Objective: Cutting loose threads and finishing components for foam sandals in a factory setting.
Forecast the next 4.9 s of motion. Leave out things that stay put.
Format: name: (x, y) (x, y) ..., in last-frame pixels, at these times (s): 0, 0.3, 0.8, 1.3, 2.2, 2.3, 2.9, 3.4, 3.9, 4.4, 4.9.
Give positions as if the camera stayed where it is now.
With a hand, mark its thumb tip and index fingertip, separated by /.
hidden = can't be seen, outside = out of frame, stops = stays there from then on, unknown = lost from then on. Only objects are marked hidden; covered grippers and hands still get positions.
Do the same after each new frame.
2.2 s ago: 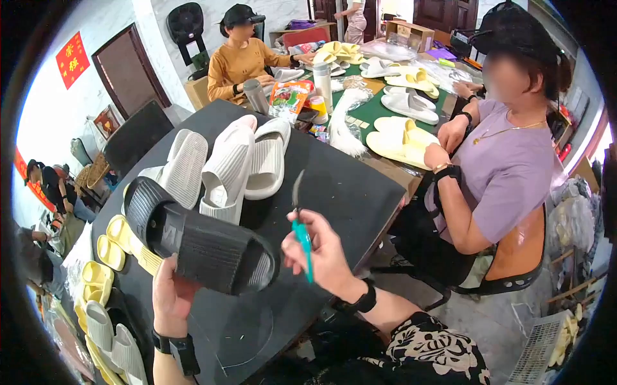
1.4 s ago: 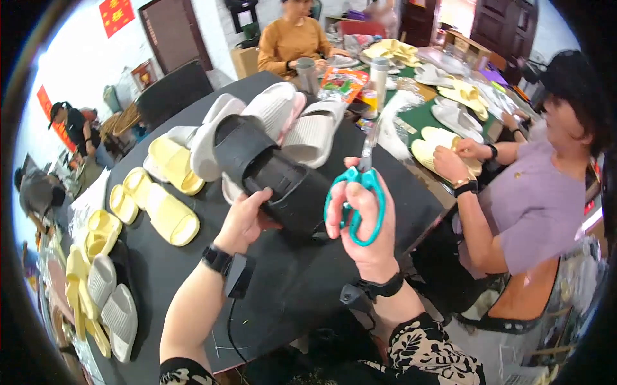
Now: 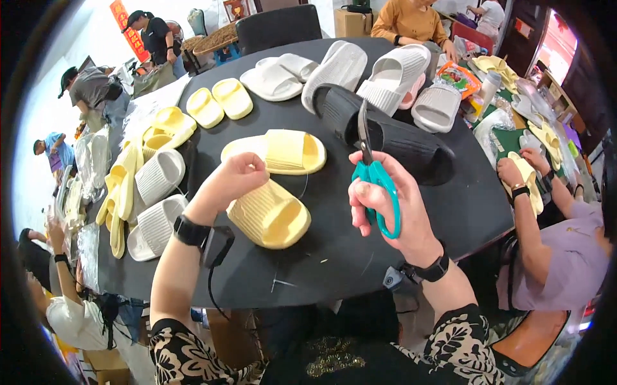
teal-handled scissors: (370, 171) (308, 192) (276, 209) (285, 191) (302, 172) (304, 173) (298, 190) (293, 195) (294, 187) (299, 195) (299, 189)
yellow foam sandal: (265, 210) (266, 224) (258, 229) (266, 226) (216, 262) (219, 261) (236, 264) stops
yellow foam sandal: (276, 152) (262, 170) stops
left hand: (267, 176)/(263, 177) (235, 194)/(235, 200) (232, 186)/(233, 190) (225, 197)/(228, 198) (177, 319)/(177, 321) (183, 314)/(183, 316) (137, 301)/(140, 298) (179, 308)/(168, 300) (251, 306)/(237, 301) (257, 319)/(252, 318) (236, 343)/(232, 335)
right hand: (360, 184)/(353, 162) (297, 209)/(297, 184) (270, 214)/(265, 220) (278, 196)/(270, 201) (297, 178)/(293, 179) (296, 181)/(292, 180) (289, 201)/(287, 192) (288, 207)/(286, 196) (289, 199)/(286, 191) (292, 206)/(290, 199) (293, 198)/(289, 192)

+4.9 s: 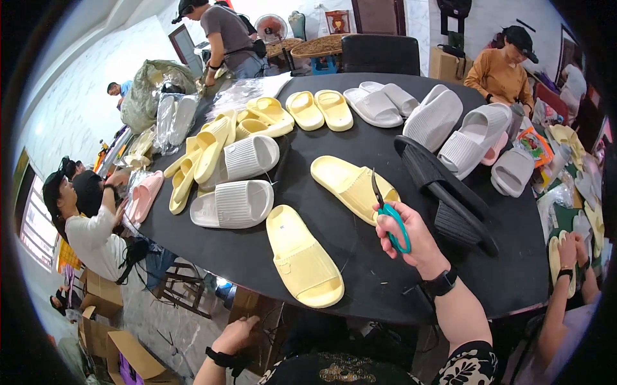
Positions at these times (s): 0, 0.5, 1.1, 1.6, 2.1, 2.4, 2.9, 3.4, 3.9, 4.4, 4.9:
teal-handled scissors: (387, 211) (388, 203) (382, 202) (384, 196) (403, 184) (412, 181) (417, 181) (439, 188) (446, 181) (440, 189) (405, 206)
yellow foam sandal: (303, 258) (303, 258) (316, 247) (342, 187) (368, 179) (378, 162) (383, 168) (373, 177) (368, 202) (370, 220) (358, 244)
yellow foam sandal: (354, 188) (354, 188) (354, 188) (354, 188) (354, 188) (354, 188) (370, 212) (333, 229) (290, 233) (295, 233) (304, 266)
left hand: (258, 330)/(257, 321) (270, 274)/(268, 250) (299, 233)/(298, 218) (325, 172)/(314, 153) (316, 150)/(318, 141) (304, 158)/(305, 158) (334, 184)/(335, 187) (315, 236)/(302, 218) (285, 223)/(284, 207) (273, 237)/(264, 227) (257, 239)/(261, 229)
right hand: (380, 217)/(375, 212) (382, 207)/(377, 203) (376, 205)/(372, 197) (373, 200)/(392, 178) (394, 184)/(399, 173) (409, 179)/(413, 169) (409, 181)/(417, 170) (429, 185)/(428, 173) (440, 183)/(435, 172) (432, 193)/(428, 179) (401, 219)/(394, 205)

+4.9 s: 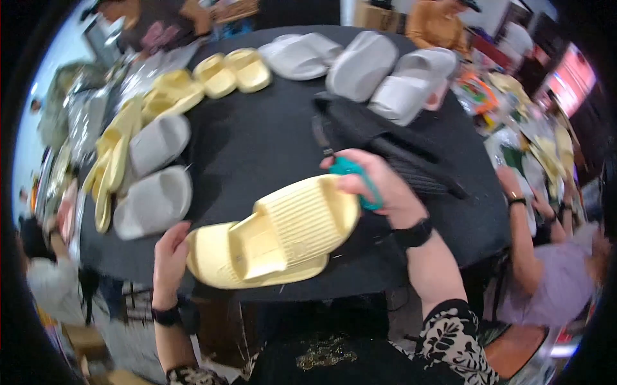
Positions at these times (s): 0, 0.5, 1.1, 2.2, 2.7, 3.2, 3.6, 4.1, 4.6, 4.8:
teal-handled scissors: (341, 168) (341, 155) (357, 151) (367, 173) (400, 163) (345, 174) (329, 185) (322, 182) (296, 176) (291, 175)
yellow foam sandal: (294, 225) (276, 195) (289, 198) (353, 80) (435, 132) (419, 128) stops
yellow foam sandal: (241, 262) (224, 233) (218, 239) (305, 118) (465, 145) (458, 139) stops
light grey foam sandal: (153, 202) (153, 202) (153, 202) (153, 202) (153, 202) (153, 202) (196, 207) (276, 223) stops
light grey foam sandal: (156, 146) (156, 146) (156, 146) (156, 146) (156, 146) (156, 146) (163, 148) (263, 161) (254, 163) (255, 162)
left hand: (183, 242)/(184, 227) (161, 219)/(167, 204) (174, 216)/(180, 201) (241, 110)/(247, 95) (369, 126)/(357, 99) (124, 185)/(123, 182) (171, 169)/(168, 157) (229, 182)/(234, 166) (233, 182)/(232, 165) (233, 186)/(234, 169)
right hand: (340, 186)/(327, 168) (333, 166)/(326, 150) (346, 165)/(342, 146) (357, 185)/(358, 146) (402, 166)/(385, 135) (335, 181)/(327, 158) (320, 193)/(312, 172) (318, 195)/(311, 168) (310, 187)/(303, 163) (301, 182)/(302, 173)

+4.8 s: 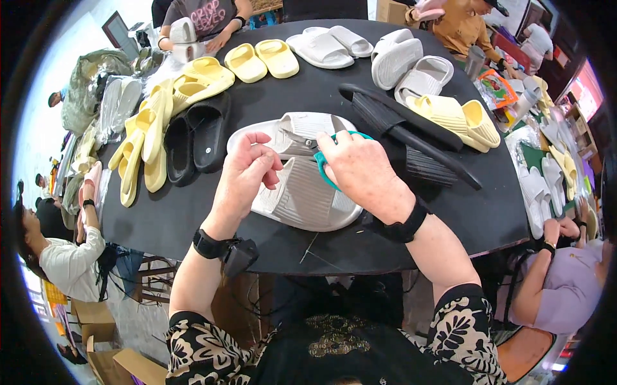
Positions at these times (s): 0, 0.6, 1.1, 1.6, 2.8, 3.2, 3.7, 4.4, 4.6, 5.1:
teal-handled scissors: (323, 148) (343, 144) (348, 139) (363, 134) (341, 174) (338, 162) (355, 159) (359, 143) (363, 142) (374, 134)
light grey foam sandal: (303, 195) (294, 194) (294, 194) (294, 194) (275, 168) (295, 206) (294, 209) (298, 200) (299, 198) (303, 196)
light grey foam sandal: (290, 135) (291, 137) (291, 137) (291, 137) (223, 131) (259, 143) (256, 151) (277, 158) (278, 157) (236, 149)
left hand: (269, 154)/(269, 141) (206, 181)/(208, 168) (167, 289)/(170, 286) (234, 213)/(229, 187) (221, 166)/(220, 163) (251, 196)/(256, 188) (254, 189)/(255, 183) (244, 179)/(235, 163) (237, 179)/(232, 161) (200, 180)/(203, 177)
right hand: (331, 154)/(333, 147) (349, 152)/(353, 132) (352, 148)/(351, 127) (352, 144)/(356, 121) (338, 184)/(334, 164) (342, 177)/(342, 152) (342, 167)/(350, 144) (351, 158)/(353, 136) (353, 157)/(355, 135) (364, 150)/(363, 127)

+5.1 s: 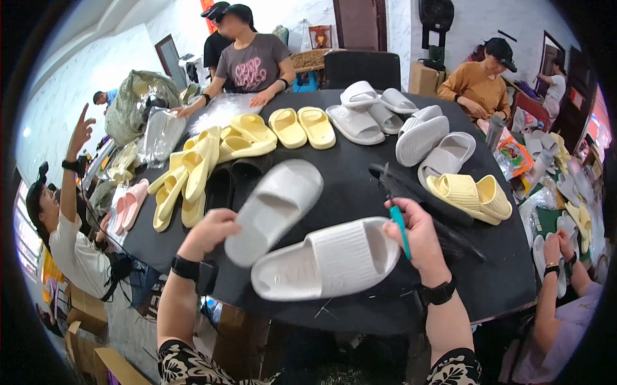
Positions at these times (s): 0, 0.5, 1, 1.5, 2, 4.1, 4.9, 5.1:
teal-handled scissors: (395, 213) (418, 206) (399, 214) (438, 208) (444, 213) (364, 240) (331, 224) (330, 218)
light grey foam sandal: (328, 260) (334, 210) (329, 201) (383, 142) (466, 149) (444, 175) stops
light grey foam sandal: (275, 210) (253, 175) (264, 154) (350, 108) (435, 126) (487, 176) stops
yellow foam sandal: (167, 199) (167, 199) (167, 199) (167, 199) (167, 199) (300, 270) stops
yellow foam sandal: (193, 210) (193, 210) (193, 210) (193, 210) (193, 210) (317, 203) (314, 211) (311, 213)
left hand: (238, 229)/(241, 226) (255, 224)/(252, 218) (295, 224)/(285, 204) (344, 150)/(351, 150) (422, 153)/(418, 142) (291, 234)/(293, 234) (302, 225)/(303, 228) (295, 219)/(296, 224)
right hand: (385, 227)/(387, 206) (406, 207)/(414, 191) (384, 216)/(391, 204) (423, 208)/(434, 189) (432, 213)/(442, 193) (370, 246)/(369, 227) (339, 231)/(340, 218) (337, 226)/(336, 209)

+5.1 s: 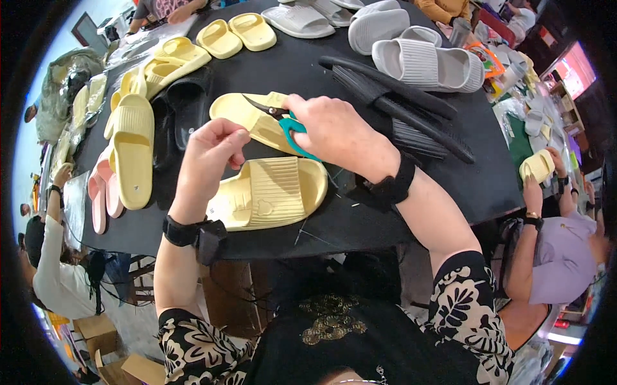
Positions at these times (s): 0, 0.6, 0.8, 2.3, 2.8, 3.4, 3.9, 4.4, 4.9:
teal-handled scissors: (287, 120) (310, 108) (313, 98) (343, 128) (322, 146) (318, 119) (332, 115) (362, 98) (397, 88)
yellow foam sandal: (264, 194) (261, 195) (261, 195) (258, 148) (243, 144) (293, 183) (294, 174) (325, 156) (307, 111)
yellow foam sandal: (262, 119) (275, 123) (275, 123) (216, 96) (176, 113) (232, 128) (263, 111) (252, 142) (198, 113)
left hand: (243, 131)/(246, 137) (167, 191)/(172, 192) (147, 237)/(151, 240) (212, 131)/(208, 124) (189, 152)/(187, 145) (234, 179)/(239, 168) (234, 163)/(234, 152) (228, 172)/(220, 144) (191, 151)/(192, 141)
right hand: (298, 128)/(293, 108) (309, 118)/(310, 97) (303, 113)/(304, 92) (335, 151)/(329, 116) (326, 163)/(318, 135) (319, 132)/(322, 103) (323, 128)/(323, 98) (355, 111)/(359, 81) (384, 87)/(386, 66)

